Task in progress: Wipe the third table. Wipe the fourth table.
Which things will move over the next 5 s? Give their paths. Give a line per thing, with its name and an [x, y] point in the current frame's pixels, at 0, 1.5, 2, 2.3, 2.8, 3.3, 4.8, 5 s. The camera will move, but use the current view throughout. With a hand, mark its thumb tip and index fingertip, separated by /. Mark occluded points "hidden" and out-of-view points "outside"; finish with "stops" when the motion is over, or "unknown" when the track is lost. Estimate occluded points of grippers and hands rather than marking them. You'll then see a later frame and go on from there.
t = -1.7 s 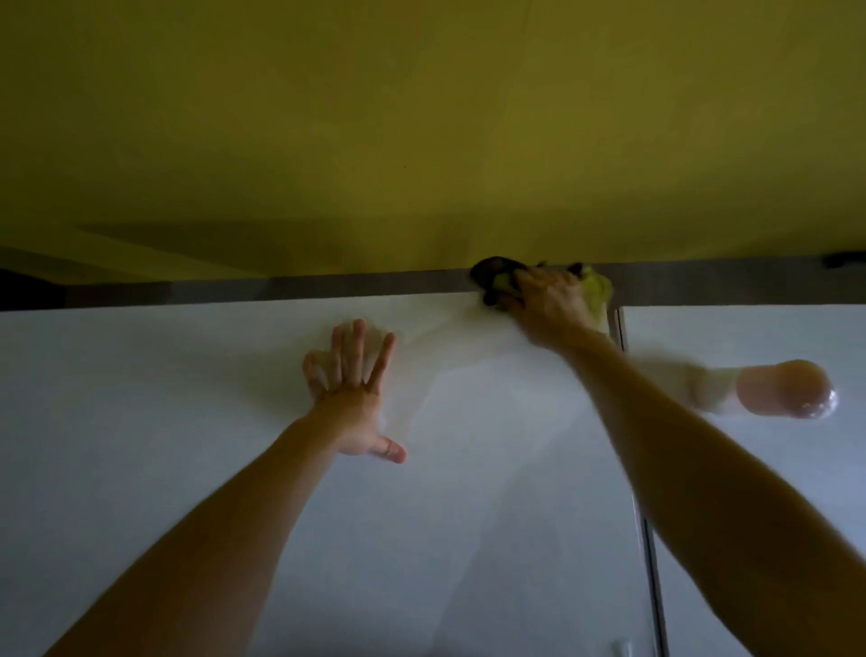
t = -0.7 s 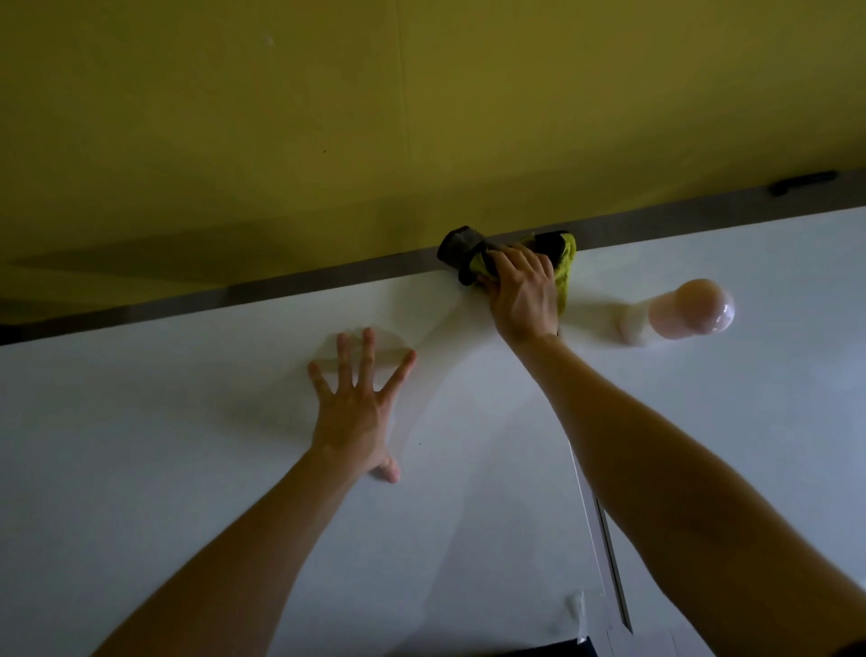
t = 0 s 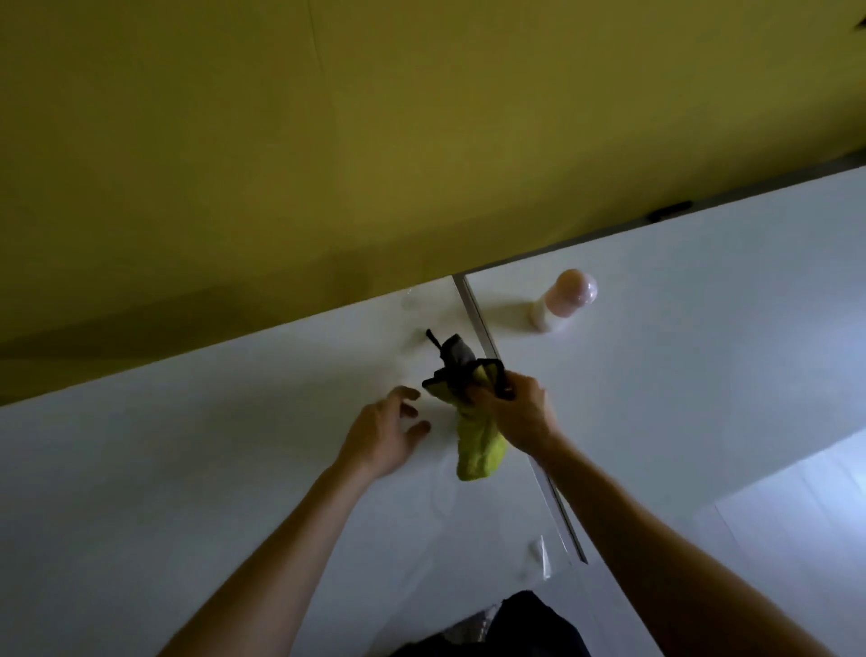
yellow-green cloth with black trim: [471, 404] outside outside outside outside outside outside outside
left hand: [432, 426]/[416, 397] outside outside outside outside outside outside outside
right hand: [470, 386]/[479, 394] outside outside outside outside outside outside outside

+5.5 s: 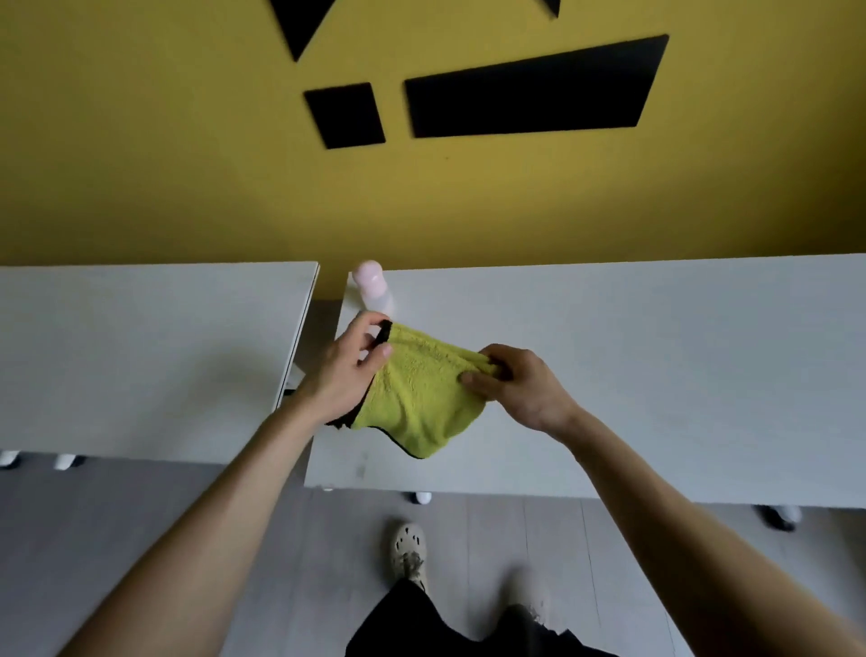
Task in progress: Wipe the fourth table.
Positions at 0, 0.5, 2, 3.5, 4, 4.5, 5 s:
yellow-green cloth with black trim: [417, 390] [379, 417] [398, 411] [396, 382] [402, 328] [367, 355] [396, 372]
pink and white bottle: [372, 287] [372, 287] [372, 287] [372, 287] [301, 259] [262, 270] [264, 272]
left hand: [398, 350]/[390, 327] [358, 401]/[355, 399] [341, 437]/[358, 348] [390, 300]/[367, 270] [319, 270]/[299, 266] [284, 289]/[257, 276] [356, 355]/[373, 316]
right hand: [466, 381]/[481, 384] [416, 376]/[427, 371] [369, 417]/[386, 377] [377, 391]/[391, 355] [384, 322]/[398, 299] [348, 360]/[361, 329] [387, 378]/[401, 347]

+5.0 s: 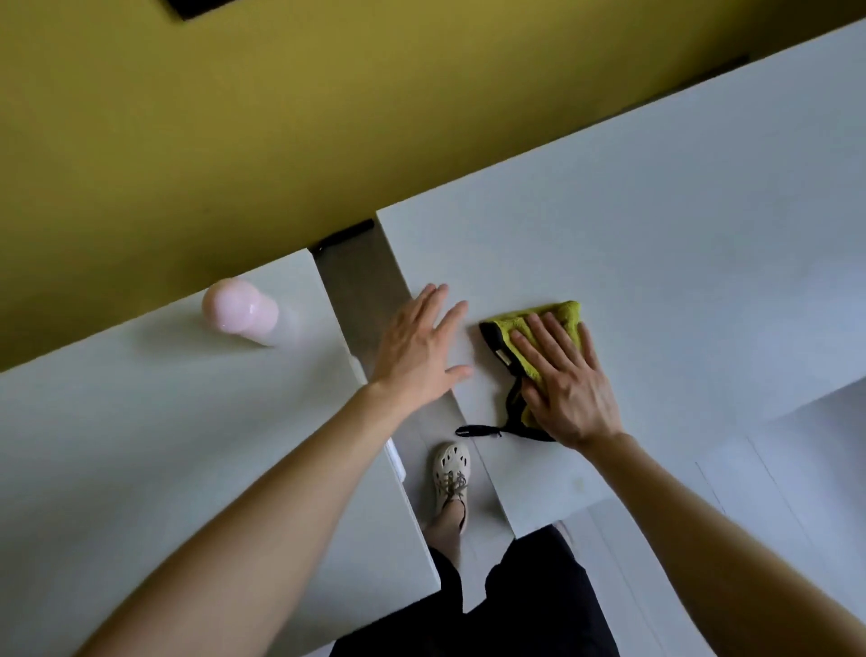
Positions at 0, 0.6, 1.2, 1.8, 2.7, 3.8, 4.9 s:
yellow-green cloth with black trim: [536, 363] [542, 430] [556, 461] [572, 477] [515, 436] [520, 275] [450, 295]
left hand: [474, 368]/[461, 300] [498, 427]/[490, 312] [496, 422]/[489, 310] [464, 419]/[491, 314] [452, 375]/[473, 289] [451, 375]/[398, 279] [447, 375]/[382, 316]
right hand: [525, 376]/[523, 326] [517, 452]/[522, 398] [543, 488]/[546, 429] [554, 506]/[564, 448] [464, 440]/[503, 390] [516, 294]/[491, 249] [434, 320]/[417, 275]

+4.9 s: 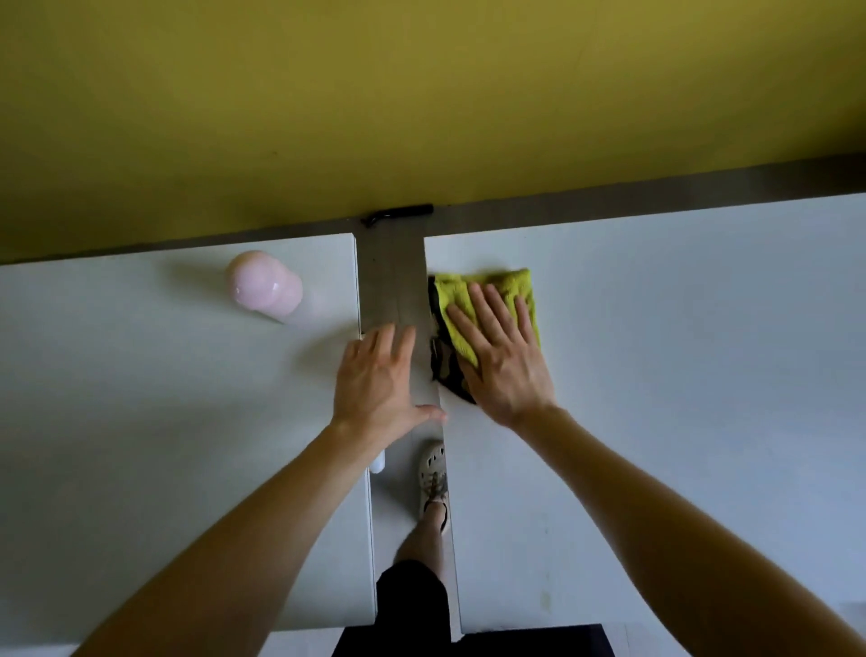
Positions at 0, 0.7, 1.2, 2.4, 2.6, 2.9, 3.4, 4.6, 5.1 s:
yellow-green cloth with black trim: [483, 331] [458, 371] [462, 438] [607, 390] [705, 297] [591, 292] [559, 271] [680, 287] [610, 356]
left hand: [452, 414]/[407, 329] [371, 425]/[355, 350] [371, 423]/[356, 351] [516, 432]/[521, 302] [518, 429]/[525, 301] [519, 431]/[524, 302] [524, 432]/[529, 302] [517, 433]/[525, 302] [547, 458]/[554, 326]
right hand: [458, 351]/[456, 299] [428, 384]/[424, 334] [444, 469]/[430, 418] [587, 407]/[599, 352] [648, 308]/[679, 258] [575, 316]/[575, 260] [543, 294]/[535, 244] [662, 313]/[673, 258] [562, 378]/[567, 319]

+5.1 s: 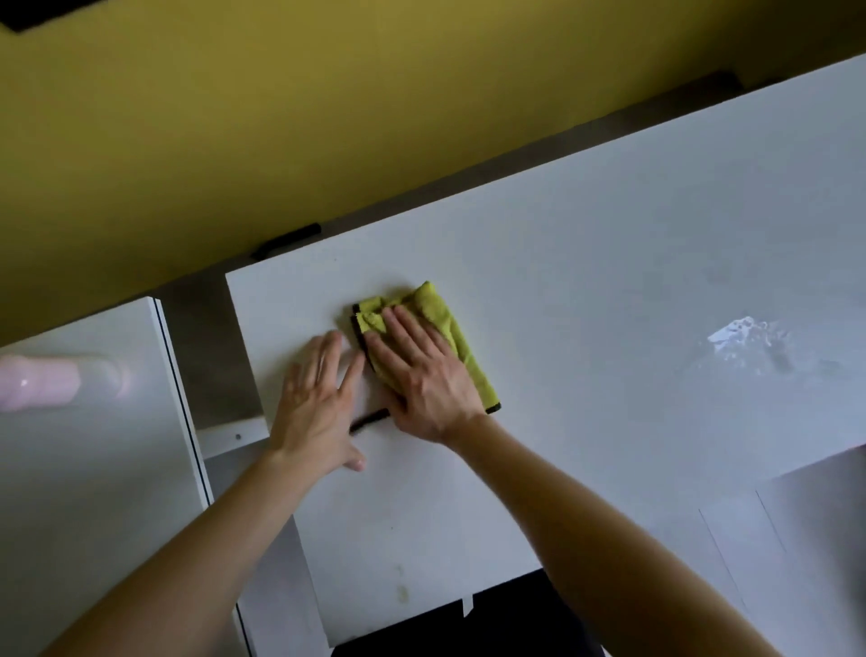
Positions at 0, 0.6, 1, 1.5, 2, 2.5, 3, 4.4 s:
yellow-green cloth with black trim: [419, 352] [412, 401] [512, 361] [646, 371] [647, 425] [555, 479] [585, 459] [668, 204]
left hand: [381, 466]/[360, 337] [378, 462]/[358, 336] [362, 463]/[364, 397] [429, 567]/[397, 450] [415, 582]/[394, 475] [451, 498]/[438, 436] [519, 448]/[535, 350] [476, 277]/[460, 237]
right hand: [378, 386]/[368, 328] [384, 442]/[375, 382] [471, 386]/[491, 340] [610, 388]/[623, 349] [622, 438]/[622, 399] [553, 513]/[535, 471] [559, 494]/[555, 449] [634, 214]/[660, 180]

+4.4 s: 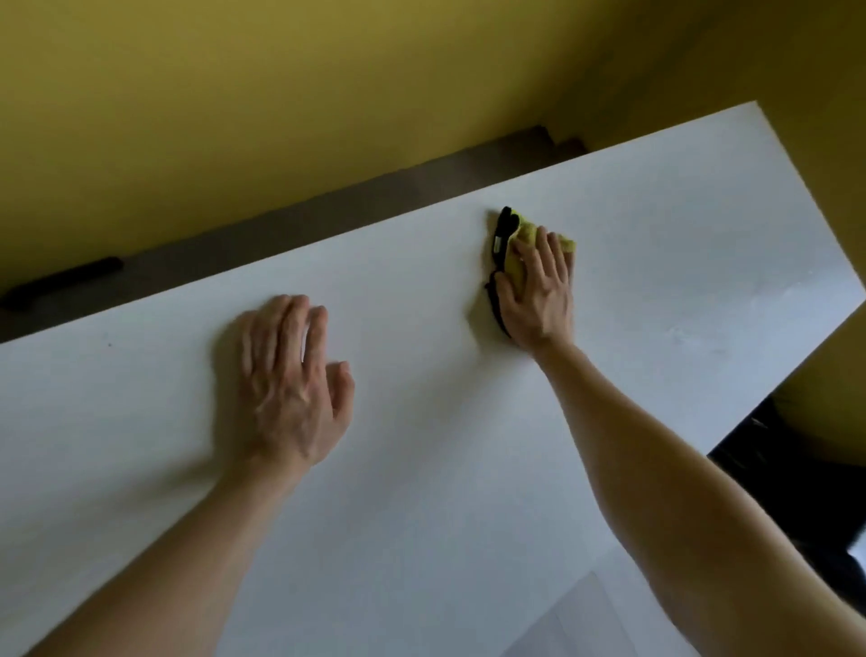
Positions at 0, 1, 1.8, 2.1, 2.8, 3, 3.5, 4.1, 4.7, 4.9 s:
yellow-green cloth with black trim: [528, 263] [431, 220] [350, 247] [553, 194] [615, 189] [503, 226] [531, 238] [547, 323] [632, 325] [720, 314]
left hand: [335, 355]/[310, 304] [334, 361]/[302, 320] [345, 356]/[325, 313] [353, 357]/[318, 313] [482, 330]/[461, 284] [486, 332]/[468, 287] [482, 326]/[469, 283] [488, 327]/[467, 286] [571, 448]/[558, 318] [572, 451]/[562, 318]
right hand: [499, 272]/[517, 237] [389, 235]/[403, 199] [321, 270]/[310, 227] [536, 197]/[537, 166] [578, 199]/[594, 167] [493, 257]/[479, 220] [511, 260]/[513, 220] [537, 353]/[530, 310] [622, 346]/[623, 315] [696, 318]/[711, 296]

